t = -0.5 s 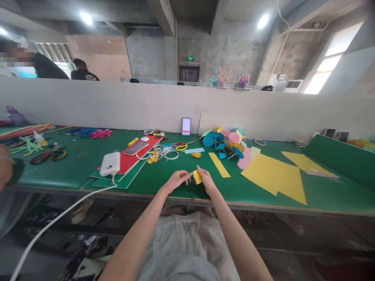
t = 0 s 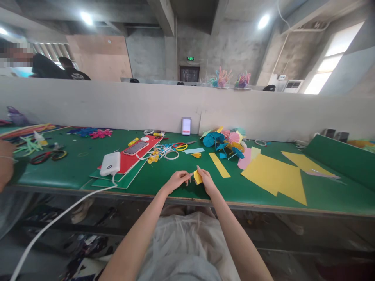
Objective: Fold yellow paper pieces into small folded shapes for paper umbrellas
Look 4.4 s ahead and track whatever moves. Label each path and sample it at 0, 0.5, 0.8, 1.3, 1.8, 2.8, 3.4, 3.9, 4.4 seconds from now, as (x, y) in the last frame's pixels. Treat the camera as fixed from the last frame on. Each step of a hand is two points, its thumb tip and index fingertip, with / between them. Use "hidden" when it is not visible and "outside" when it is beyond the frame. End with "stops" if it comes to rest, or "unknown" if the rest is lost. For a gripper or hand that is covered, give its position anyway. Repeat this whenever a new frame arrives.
small folded yellow paper: (197, 177) (197, 177) (197, 176) (197, 177) (196, 177) (194, 183) (193, 186) (195, 188) (195, 189)
right hand: (195, 169)/(193, 168) (195, 168)/(193, 168) (195, 168)/(194, 167) (196, 168)/(195, 167) (194, 169)/(193, 167) (197, 180)/(193, 184) (196, 187)/(189, 186) (198, 190)/(192, 179) (199, 189)/(191, 178)

